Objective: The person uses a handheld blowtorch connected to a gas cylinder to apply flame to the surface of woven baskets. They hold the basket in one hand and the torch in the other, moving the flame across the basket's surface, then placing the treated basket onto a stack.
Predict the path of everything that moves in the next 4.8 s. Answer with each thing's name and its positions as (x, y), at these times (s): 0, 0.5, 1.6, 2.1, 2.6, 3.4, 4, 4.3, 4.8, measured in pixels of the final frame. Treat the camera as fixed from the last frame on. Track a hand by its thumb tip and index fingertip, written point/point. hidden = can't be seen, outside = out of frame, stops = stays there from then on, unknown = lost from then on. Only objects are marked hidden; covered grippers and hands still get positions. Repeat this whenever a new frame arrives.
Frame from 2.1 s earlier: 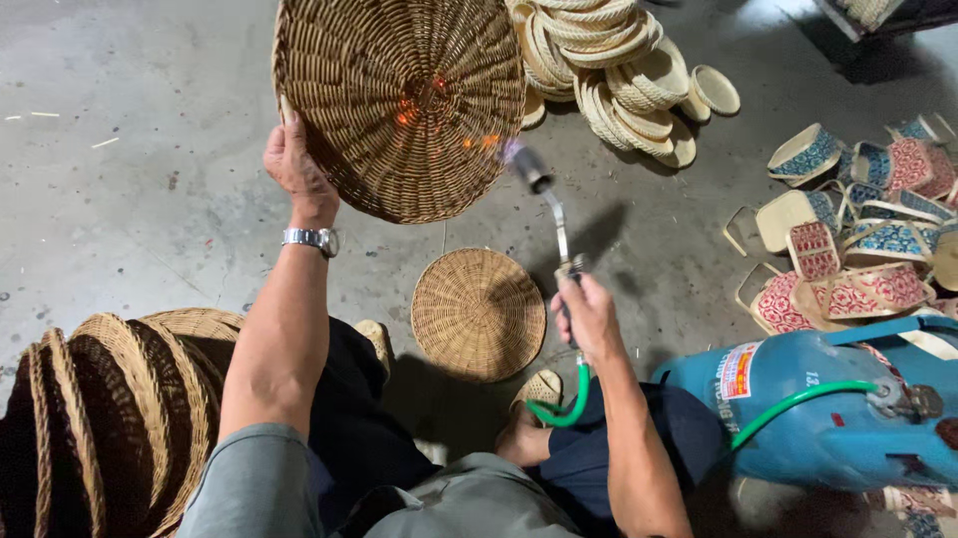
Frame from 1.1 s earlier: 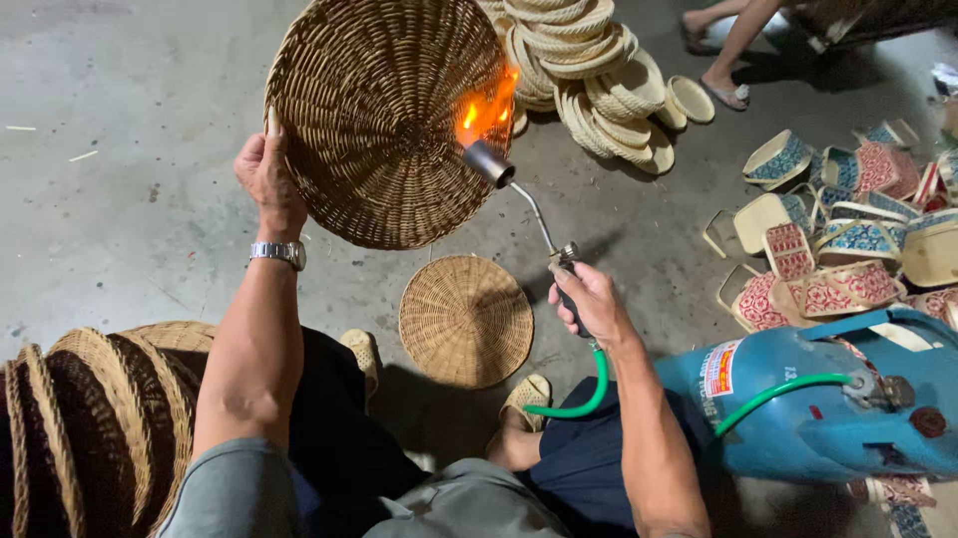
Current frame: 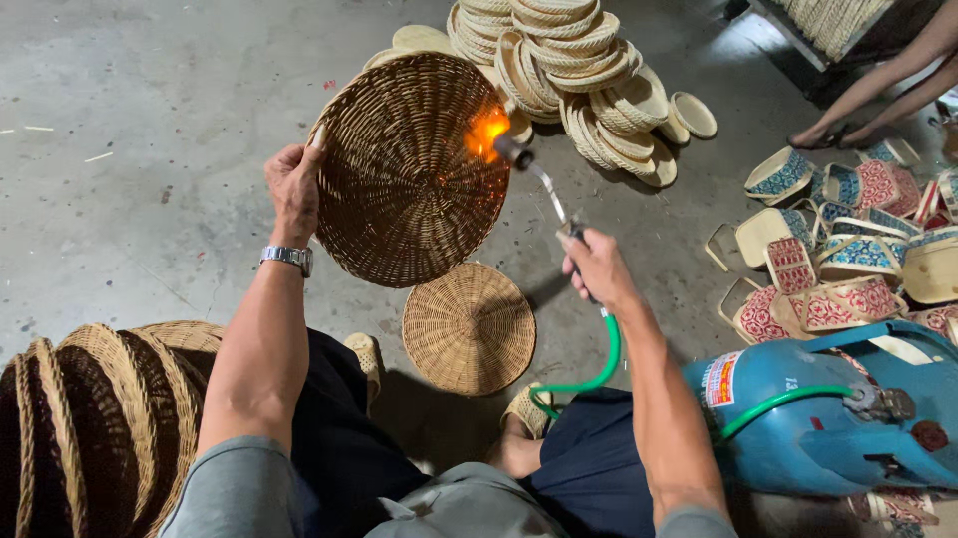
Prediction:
round wicker lid with loop handle: (410, 167) (412, 181) (413, 140) (401, 116) (370, 103) (434, 124) (498, 240) (488, 292) (462, 272)
blowtorch with green hose: (566, 221) (529, 210) (539, 214) (511, 243) (530, 293) (593, 215) (631, 207) (609, 223) (620, 209)
left hand: (318, 140)/(323, 162) (334, 145)/(333, 168) (306, 137)/(316, 154) (294, 134)/(306, 142) (260, 140)/(276, 149) (297, 163)/(317, 158) (364, 173)/(343, 149) (409, 181)/(405, 155) (415, 196)/(415, 213)
right hand: (563, 239)/(564, 255) (534, 231)/(534, 246) (537, 228)/(536, 244) (517, 268)/(515, 280) (536, 311)/(529, 315) (565, 227)/(562, 230) (595, 244)/(607, 227) (585, 267)/(588, 249) (597, 242)/(605, 235)

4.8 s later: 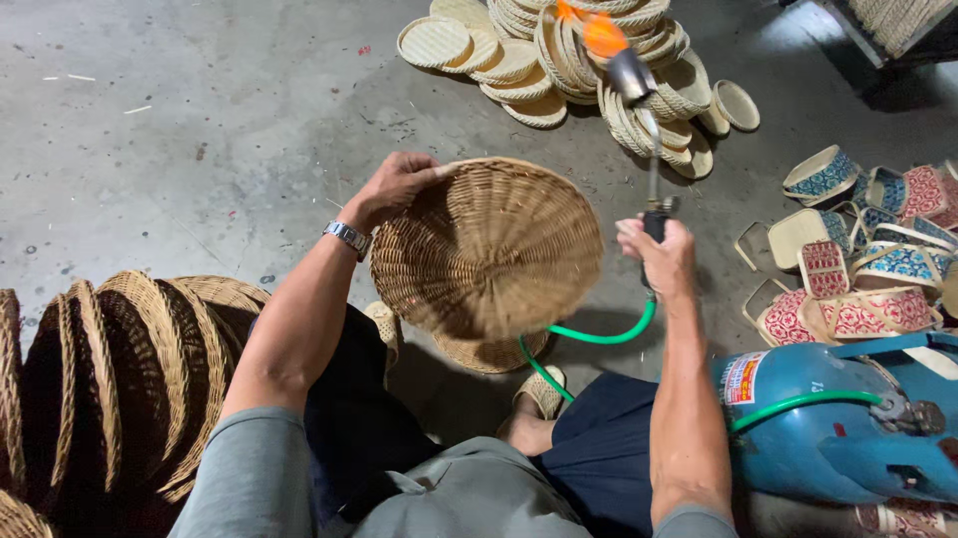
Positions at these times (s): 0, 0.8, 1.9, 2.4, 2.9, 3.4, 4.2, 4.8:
round wicker lid with loop handle: (486, 250) (460, 146) (456, 123) (457, 129) (454, 116) (383, 78) (390, 81) (405, 93)
blowtorch with green hose: (654, 197) (548, 257) (573, 252) (561, 196) (515, 228) (527, 282) (548, 276) (563, 239)
left hand: (446, 169)/(444, 186) (371, 119)/(380, 128) (346, 112)/(357, 114) (354, 110)/(367, 117) (352, 112)/(362, 114) (278, 106)/(294, 102) (270, 106)/(285, 103) (280, 105)/(292, 109)
right hand: (626, 230)/(635, 223) (546, 280)/(546, 296) (570, 263)/(573, 284) (554, 215)/(557, 237) (520, 252)/(523, 268) (533, 300)/(542, 324) (556, 292)/(556, 311) (569, 256)/(564, 266)

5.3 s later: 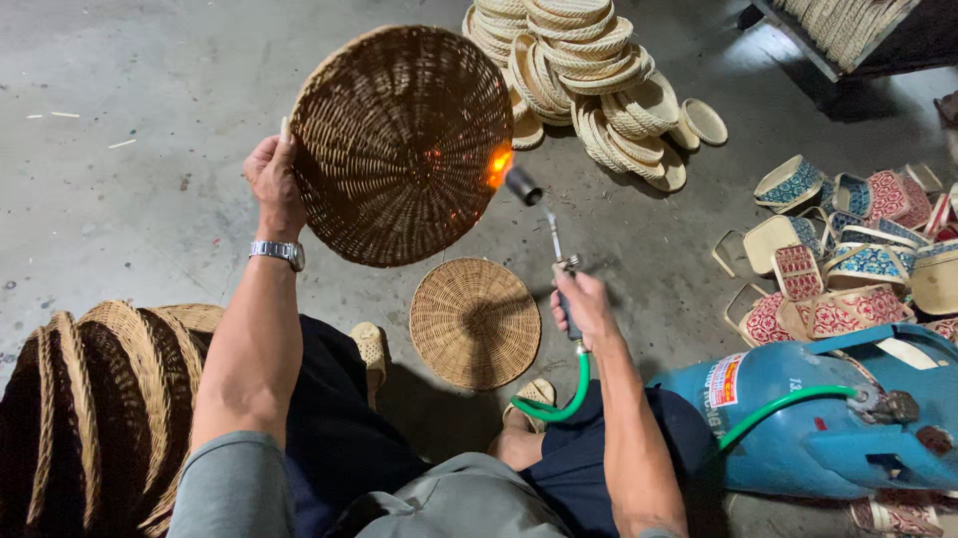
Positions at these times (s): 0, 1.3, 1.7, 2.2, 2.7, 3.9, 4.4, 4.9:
round wicker lid with loop handle: (401, 145) (419, 160) (377, 172) (376, 265) (392, 233) (458, 174) (415, 112) (380, 93)
blowtorch with green hose: (560, 257) (500, 199) (522, 279) (606, 275) (555, 282) (508, 246) (509, 257) (500, 284)
left hand: (286, 136)/(297, 139) (320, 141)/(327, 144) (319, 150)/(310, 141) (390, 242)/(388, 228) (358, 187)/(354, 189) (367, 167)/(376, 178) (319, 155)/(332, 159) (284, 148)/(299, 145)
right hand: (555, 270)/(553, 285) (511, 224)/(504, 236) (530, 295)/(536, 313) (603, 294)/(597, 303) (553, 303)/(552, 317) (512, 265)/(515, 285) (505, 283)/(505, 301) (505, 305)/(512, 324)

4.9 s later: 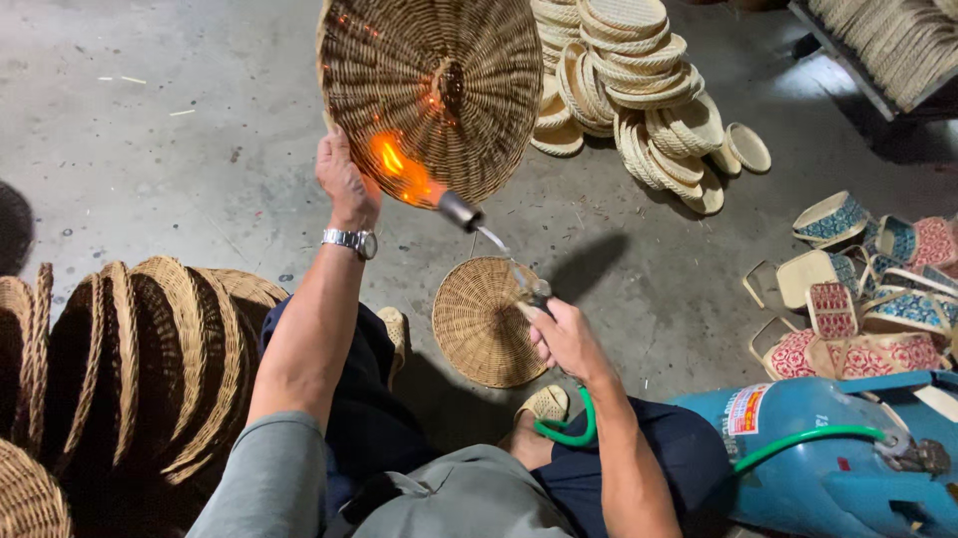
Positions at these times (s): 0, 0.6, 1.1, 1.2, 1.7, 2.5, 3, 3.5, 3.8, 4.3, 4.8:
round wicker lid with loop handle: (431, 87) (413, 73) (441, 85) (444, 85) (440, 86) (432, 90) (429, 104) (401, 88) (410, 98) (426, 117) (445, 154)
blowtorch with green hose: (527, 284) (533, 244) (526, 235) (516, 224) (545, 283) (576, 242) (574, 253) (585, 255) (578, 272) (607, 246) (611, 215)
left hand: (333, 131)/(348, 129) (315, 127)/(329, 123) (335, 127)/(350, 132) (340, 127)/(354, 132) (330, 125)/(345, 126) (314, 122)/(331, 122) (301, 117)/(319, 121) (285, 124)/(303, 123) (284, 118)/(301, 120) (297, 114)/(316, 121) (337, 119)/(347, 133)
right hand: (529, 306)/(534, 325) (530, 257)/(535, 283) (517, 251)/(521, 270) (512, 246)/(519, 265) (547, 298)/(548, 318) (573, 262)/(570, 280) (571, 272)/(569, 287) (581, 278)/(573, 288) (579, 289)/(572, 299) (609, 263)/(598, 273) (611, 232)/(602, 245)

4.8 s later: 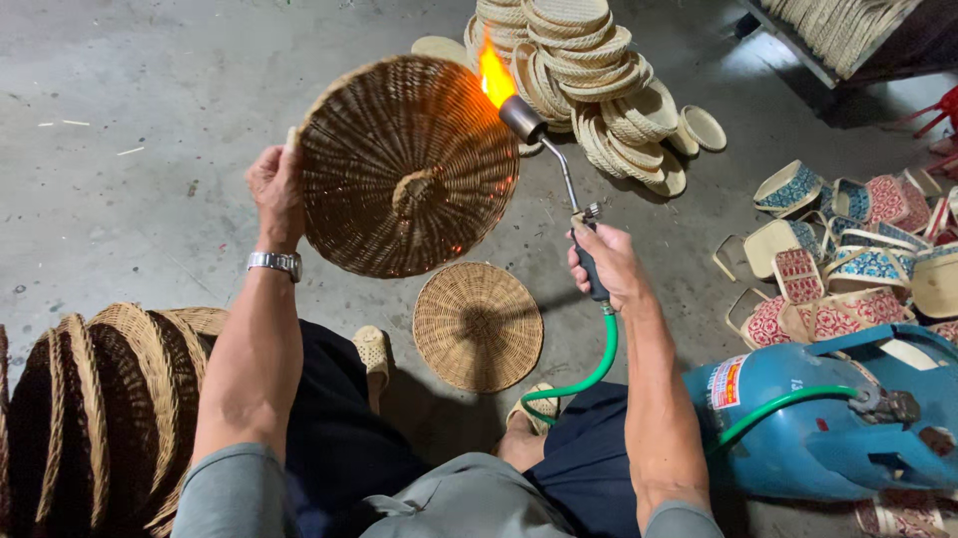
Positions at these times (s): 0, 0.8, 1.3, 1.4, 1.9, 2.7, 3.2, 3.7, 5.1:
round wicker lid with loop handle: (407, 166) (425, 175) (405, 127) (386, 121) (388, 125) (393, 120) (367, 108) (418, 133) outside
blowtorch with green hose: (576, 209) (493, 223) (497, 267) (507, 280) (484, 208) (575, 212) (510, 281) (485, 242) hidden
left hand: (292, 142)/(304, 155) (348, 161)/(356, 172) (311, 153)/(321, 156) (293, 152)/(306, 153) (290, 152)/(300, 158) (288, 148)/(300, 155) (269, 152)/(282, 152) (323, 158)/(331, 163) outside
right hand: (578, 226)/(571, 239) (502, 240)/(508, 261) (509, 289)/(519, 313) (517, 300)/(528, 320) (486, 238)/(495, 261) (567, 224)/(573, 246) (524, 314)/(529, 335) (498, 267)/(506, 285) unknown

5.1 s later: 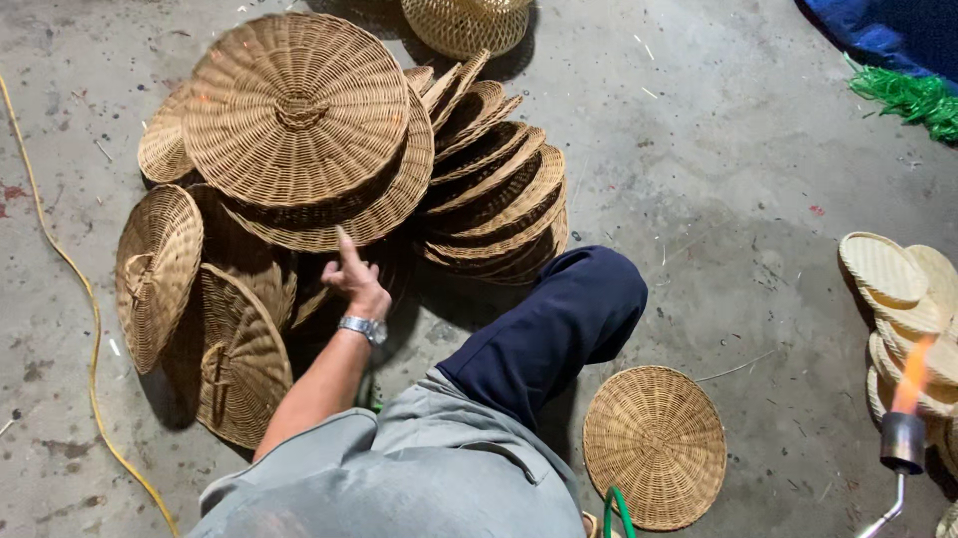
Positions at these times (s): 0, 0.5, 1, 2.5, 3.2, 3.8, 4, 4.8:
round wicker lid: (654, 447) (654, 447) (654, 447) (639, 421) (759, 346) (866, 278) (887, 294) (880, 285)
blowtorch with green hose: hidden hidden hidden outside outside outside (781, 509) (755, 490)
left hand: (340, 228)/(332, 252) (189, 159)/(178, 163) (324, 173)/(281, 121) (578, 380)/(575, 381) (739, 292)/(727, 294) (770, 191)/(761, 199) (780, 199)/(793, 208) (772, 184)/(788, 193)

